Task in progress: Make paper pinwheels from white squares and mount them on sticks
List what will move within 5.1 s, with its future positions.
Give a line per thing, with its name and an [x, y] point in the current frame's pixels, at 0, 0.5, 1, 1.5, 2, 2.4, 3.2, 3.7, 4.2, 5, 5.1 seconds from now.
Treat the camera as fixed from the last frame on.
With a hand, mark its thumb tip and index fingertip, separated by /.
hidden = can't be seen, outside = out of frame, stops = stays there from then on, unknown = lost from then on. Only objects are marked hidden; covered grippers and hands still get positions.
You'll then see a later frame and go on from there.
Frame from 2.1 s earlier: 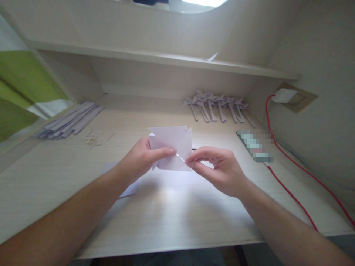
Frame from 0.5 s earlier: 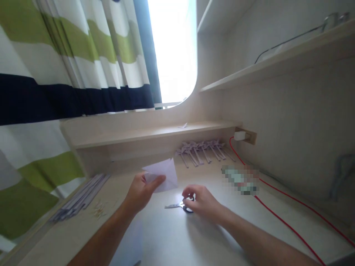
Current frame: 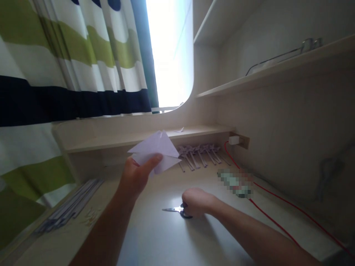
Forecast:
slit white paper square: [156, 152] [142, 153] [133, 151] [133, 152] [136, 153] [135, 153] [134, 151] [170, 181] [173, 158] [163, 156] [158, 154]
black-handled scissors: [180, 210] [177, 209] [175, 191] [186, 174] [185, 174] [184, 175] [185, 174] [191, 155] [198, 147] [184, 157] [184, 157]
left hand: [163, 156]/[159, 155] [148, 154]/[145, 151] [143, 151]/[140, 148] [145, 153]/[143, 156] [146, 155]/[145, 152] [145, 154]/[144, 153] [144, 153]/[142, 149] [172, 180]/[171, 187] [170, 163]/[170, 159] [165, 158]/[163, 164] [161, 156]/[158, 161]
right hand: [189, 212]/[188, 210] [186, 214]/[185, 207] [179, 197]/[181, 194] [187, 194]/[192, 185] [186, 194]/[192, 185] [186, 193]/[193, 186] [183, 192]/[194, 186] [182, 175]/[185, 165] [184, 160]/[189, 158] [175, 166]/[177, 169] [176, 167]/[178, 171]

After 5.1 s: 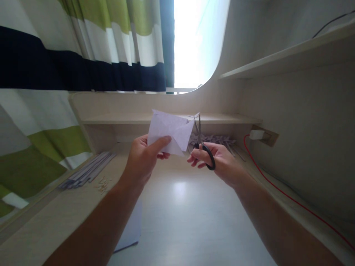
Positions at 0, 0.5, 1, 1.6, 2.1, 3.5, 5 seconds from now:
slit white paper square: [170, 134] [159, 127] [182, 155] [171, 147] [154, 132] [156, 131] [180, 144]
black-handled scissors: [200, 143] [201, 145] [210, 142] [202, 144] [199, 160] [201, 162] [215, 138]
left hand: [173, 137]/[170, 143] [165, 132]/[162, 139] [177, 143]/[182, 154] [175, 145]/[174, 148] [159, 128]/[157, 129] [160, 129]/[158, 129] [189, 149]/[186, 143]
right hand: [190, 153]/[190, 158] [192, 162]/[195, 160] [194, 153]/[197, 156] [192, 155]/[197, 163] [196, 179]/[203, 181] [195, 179]/[214, 179] [197, 149]/[200, 147]

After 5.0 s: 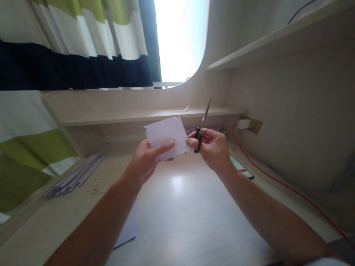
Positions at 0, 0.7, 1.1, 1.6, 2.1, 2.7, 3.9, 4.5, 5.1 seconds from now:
slit white paper square: [168, 138] [160, 137] [131, 125] [135, 127] [136, 127] [133, 126] [167, 139] [147, 131] [143, 129]
black-handled scissors: [201, 129] [199, 127] [188, 152] [187, 155] [186, 155] [187, 155] [196, 133] [191, 147] [189, 157]
left hand: [176, 142]/[174, 137] [169, 138]/[166, 134] [143, 127]/[138, 121] [146, 129]/[142, 124] [147, 129]/[143, 126] [145, 128]/[140, 124] [172, 142]/[170, 142] [154, 133]/[153, 129] [151, 131]/[150, 127]
right hand: [184, 142]/[188, 139] [181, 145]/[186, 144] [186, 170]/[192, 169] [184, 174]/[193, 171] [184, 173]/[194, 171] [187, 174]/[197, 171] [184, 146]/[187, 151] [187, 164]/[190, 163] [188, 174]/[192, 173]

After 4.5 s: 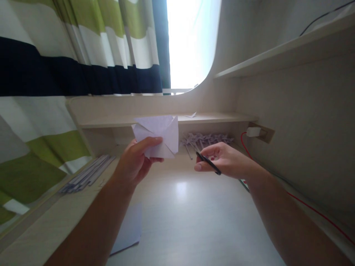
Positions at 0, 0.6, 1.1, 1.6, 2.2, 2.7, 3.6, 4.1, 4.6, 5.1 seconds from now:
slit white paper square: [157, 137] [154, 134] [153, 134] [153, 134] [152, 132] [150, 132] [121, 197] [143, 187] [106, 168] [78, 170]
black-handled scissors: [199, 154] [197, 164] [197, 163] [197, 163] [197, 163] [200, 161] [175, 194] [177, 197] stops
left hand: [164, 139]/[162, 134] [161, 137]/[160, 132] [160, 136]/[159, 132] [160, 136]/[159, 133] [159, 134]/[157, 133] [157, 135]/[154, 134] [124, 200]/[125, 199] [141, 185]/[143, 185] [99, 162]/[98, 166] [64, 168]/[64, 173]
right hand: [195, 171]/[198, 170] [195, 182]/[199, 180] [194, 182]/[200, 180] [194, 182]/[202, 180] [193, 180]/[206, 180] [192, 175]/[203, 177] [172, 191]/[174, 188] [155, 184]/[156, 186] [141, 194]/[140, 196] [98, 191]/[102, 185]

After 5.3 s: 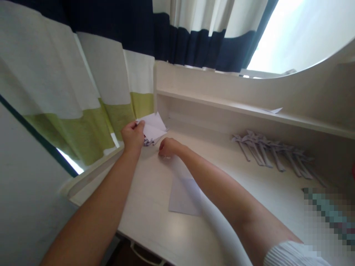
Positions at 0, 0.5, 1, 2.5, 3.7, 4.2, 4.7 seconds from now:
slit white paper square: [152, 127] [153, 127] [160, 132] [328, 174] [325, 178] [327, 182] [330, 185]
small wooden toothpick: hidden [163, 149] [168, 151] outside [354, 149] [348, 150] [350, 150]
left hand: [144, 121]/[143, 126] [144, 122]/[143, 127] [152, 127]/[150, 132] [326, 156]/[300, 162] [319, 151]/[300, 152] [324, 151]/[305, 152] [325, 151]/[307, 151]
right hand: [158, 152]/[159, 148] [161, 150]/[163, 147] [167, 152]/[168, 150] outside outside outside/[354, 156] outside

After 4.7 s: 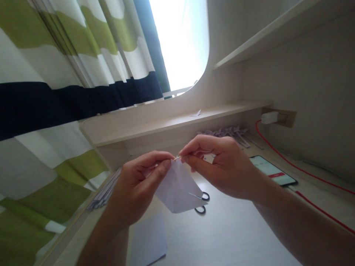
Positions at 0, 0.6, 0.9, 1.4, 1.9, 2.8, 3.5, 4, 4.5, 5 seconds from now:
slit white paper square: [178, 189] [179, 189] [179, 188] [180, 189] [180, 190] [176, 196] [175, 202] [172, 198] [171, 199] [173, 189]
small wooden toothpick: [177, 158] [176, 158] [177, 159] [177, 160] [179, 162] [179, 165] [176, 166] [171, 163] stops
left hand: [173, 163]/[175, 163] [174, 165]/[175, 163] [175, 165]/[175, 163] [177, 165]/[180, 163] [177, 168]/[179, 165] [174, 170]/[176, 171] [172, 168]/[170, 165] [168, 164]/[165, 162] [167, 164]/[167, 161] [170, 164]/[168, 159]
right hand: [186, 158]/[181, 160] [183, 156]/[182, 161] [185, 159]/[183, 162] [185, 161]/[183, 165] [185, 161]/[185, 164] [187, 164]/[185, 167] [180, 170]/[180, 169] [174, 163]/[173, 168] [173, 162]/[175, 168] [174, 157]/[177, 167]

